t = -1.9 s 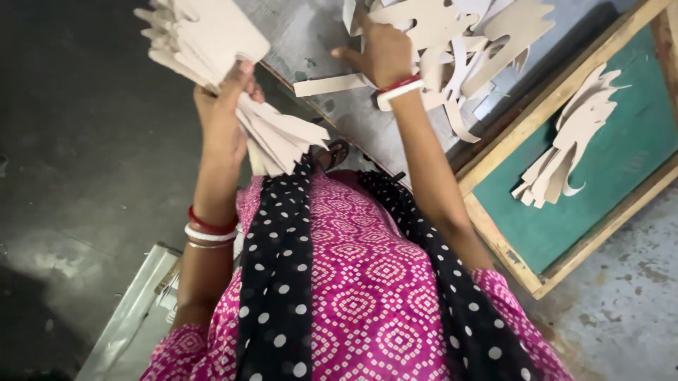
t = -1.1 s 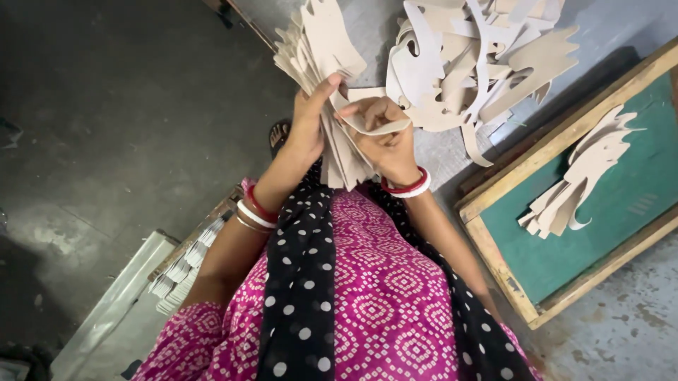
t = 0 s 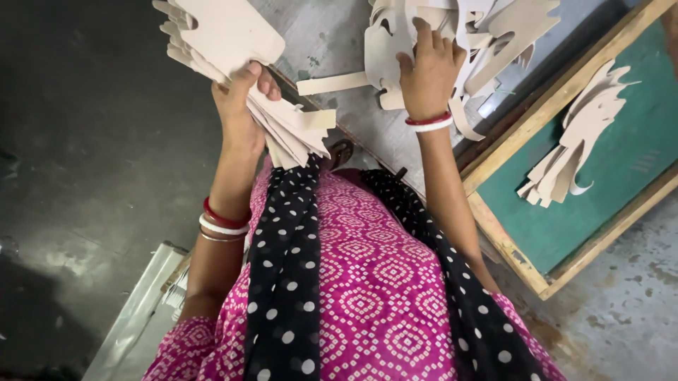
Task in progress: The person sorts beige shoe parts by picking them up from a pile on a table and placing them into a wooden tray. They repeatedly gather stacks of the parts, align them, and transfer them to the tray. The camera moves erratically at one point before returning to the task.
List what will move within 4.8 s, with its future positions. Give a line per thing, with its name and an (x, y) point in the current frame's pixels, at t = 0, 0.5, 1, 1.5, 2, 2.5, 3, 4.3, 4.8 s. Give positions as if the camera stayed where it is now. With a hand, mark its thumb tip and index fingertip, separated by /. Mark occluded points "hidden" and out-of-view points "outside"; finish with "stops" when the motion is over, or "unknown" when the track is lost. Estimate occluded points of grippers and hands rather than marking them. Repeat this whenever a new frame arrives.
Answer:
stack of beige shoe parts: (246, 76) (247, 67) (259, 49) (256, 58) (254, 61) (269, 53) (267, 52) (282, 50) (277, 52)
beige shoe part: (429, 21) (510, 91) outside (635, 102) (637, 109) (614, 117) (617, 111) (622, 97) (640, 78)
left hand: (254, 67)/(257, 67) (257, 58)/(257, 57) (265, 45)/(267, 50) (265, 55)/(269, 62) (259, 56)/(265, 63) (273, 49)/(275, 58) (271, 48)/(273, 56) (292, 47)/(291, 53) (288, 50)/(289, 54)
right hand: (403, 56)/(421, 18) (535, 96)/(535, 74) outside (620, 98)/(655, 120) (611, 126)/(624, 122) (597, 132)/(616, 101) (578, 147)/(607, 102) (590, 116)/(603, 109) (596, 107)/(618, 84)

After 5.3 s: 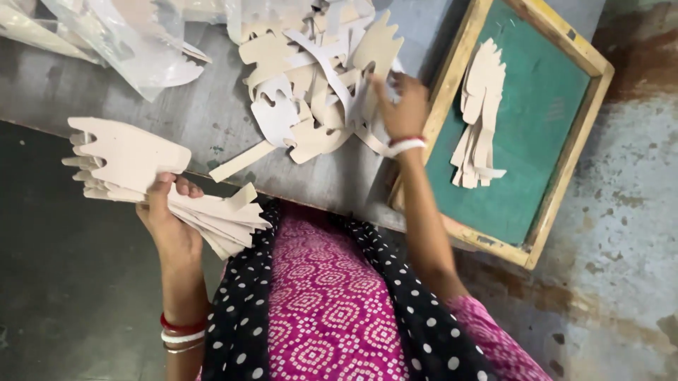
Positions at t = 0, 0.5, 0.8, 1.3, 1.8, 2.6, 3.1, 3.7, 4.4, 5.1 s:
stack of beige shoe parts: (157, 182) (154, 180) (158, 181) (151, 183) (154, 183) (153, 180) (205, 188) (139, 192) (141, 190) (157, 185)
beige shoe part: (376, 53) (563, 47) (468, 78) (440, 108) stops
beige shoe part: (315, 141) (315, 141) (315, 141) (315, 141) (311, 131) (402, 67) (148, 180) (83, 170) hidden hidden
whitish shoe part: (275, 119) (275, 119) (275, 119) (275, 119) (275, 119) (275, 119) (275, 119) (275, 119) (275, 119) (259, 103)
left hand: (165, 175)/(169, 174) (163, 175)/(167, 175) (165, 174)/(170, 175) (158, 175)/(162, 176) (163, 178)/(166, 177) (163, 174)/(165, 170) (219, 187)/(211, 159) (138, 184)/(146, 181) (149, 178)/(153, 176) (168, 178)/(169, 174)
right hand: (375, 82)/(393, 78) (571, 72)/(565, 68) (464, 95)/(483, 103) (488, 95)/(527, 94) (333, 146)/(330, 135) (448, 49)/(478, 10) (181, 142)/(179, 130) (267, 162)/(272, 143) (321, 114)/(312, 104) (310, 98)/(300, 77)

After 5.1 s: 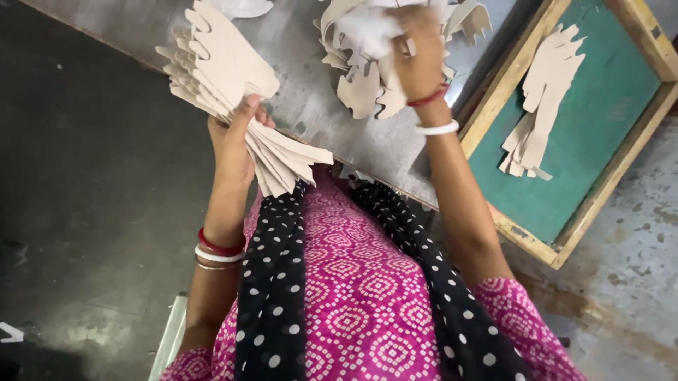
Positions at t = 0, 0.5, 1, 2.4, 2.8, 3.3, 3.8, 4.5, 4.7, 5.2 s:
stack of beige shoe parts: (242, 104) (228, 95) (238, 108) (316, 115) (311, 110) (310, 114) (314, 111) (272, 136) (229, 151) (140, 200)
whitish shoe part: (371, 30) (455, 55) (563, 87) (563, 87) (563, 87) (563, 87) (563, 87) (563, 87) hidden hidden
beige shoe part: (360, 93) (360, 93) (360, 93) (360, 107) (449, 180) (327, 89) (398, 181) (286, 109) (234, 111) hidden
left hand: (254, 98)/(253, 95) (245, 98)/(243, 95) (248, 102)/(246, 96) (317, 118)/(333, 105) (312, 123)/(329, 105) (317, 139)/(341, 116) (290, 131)/(329, 103) (301, 143)/(297, 121) (246, 148)/(250, 137) (128, 197)/(142, 184)

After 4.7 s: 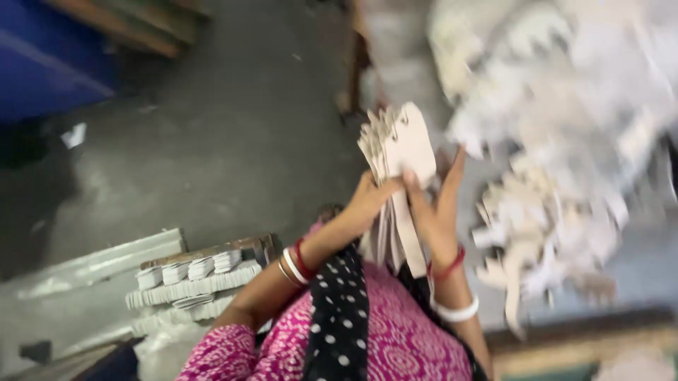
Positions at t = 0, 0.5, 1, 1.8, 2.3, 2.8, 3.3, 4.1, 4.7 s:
stack of beige shoe parts: (394, 175) (312, 148) (304, 136) (332, 129) (361, 133) (362, 134) (351, 130) (364, 134) (369, 140)
left hand: (405, 183)/(410, 178) (323, 143)/(332, 143) (333, 153)/(332, 142) (355, 157)/(349, 134) (380, 176)/(373, 142) (380, 175)/(369, 130) (369, 164)/(368, 142) (377, 172)/(371, 144) (385, 175)/(383, 152)
right hand: (415, 179)/(456, 153) (343, 188)/(339, 172) (334, 191)/(341, 165) (349, 205)/(359, 156) (367, 193)/(371, 156) (372, 189)/(381, 157) (365, 194)/(372, 159) (370, 199)/(373, 162) (377, 194)/(374, 165)

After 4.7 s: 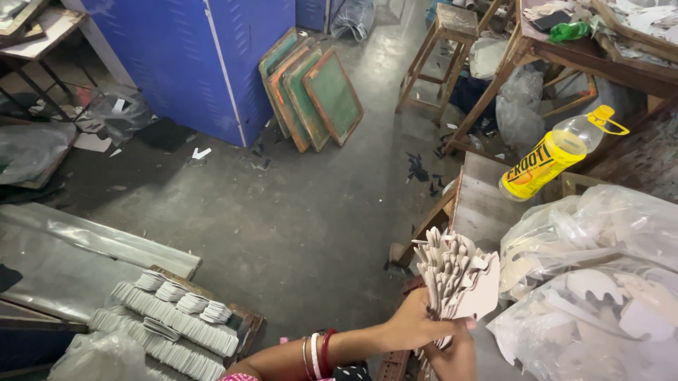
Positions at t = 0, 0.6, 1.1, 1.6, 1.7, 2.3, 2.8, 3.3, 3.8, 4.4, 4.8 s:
stack of beige shoe parts: (453, 288) (447, 300) (433, 317) (450, 329) (450, 328) (427, 335) (439, 306) (407, 224) (383, 170) (380, 117) (390, 62)
left hand: (467, 327)/(471, 307) (456, 325)/(460, 319) (440, 328)/(445, 328) (452, 350)/(453, 343) (454, 348)/(454, 343) (441, 345)/(439, 354) (437, 295)/(441, 319) (420, 214)/(428, 223) (398, 162)/(402, 165) (404, 109)/(400, 112) (417, 68)/(406, 60)
right hand: (425, 336)/(438, 309) (426, 344)/(438, 317) (432, 346)/(429, 329) unknown

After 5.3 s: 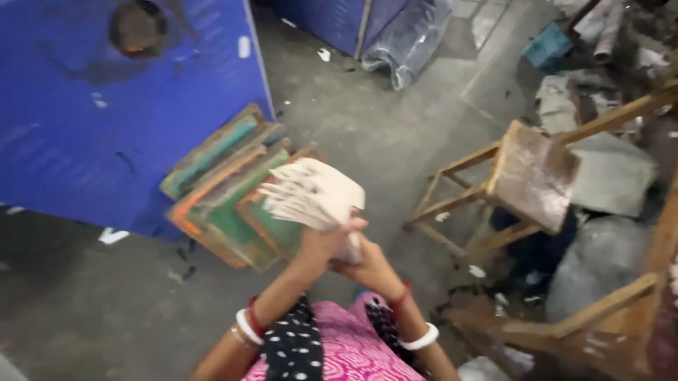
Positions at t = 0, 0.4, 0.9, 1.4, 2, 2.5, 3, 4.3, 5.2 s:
stack of beige shoe parts: (320, 203) (324, 182) (298, 210) (286, 205) (237, 251) (210, 377) outside outside outside
left hand: (359, 225)/(351, 207) (358, 187)/(338, 178) (332, 211)/(324, 202) (323, 196)/(309, 191) (286, 219)/(280, 221) (235, 374)/(232, 369) outside outside outside
right hand: (332, 265)/(336, 236) (367, 228)/(354, 188) (368, 227)/(357, 220) (365, 222)/(340, 204) (336, 247)/(269, 210) (296, 309)/(255, 307) (274, 372)/outside outside outside

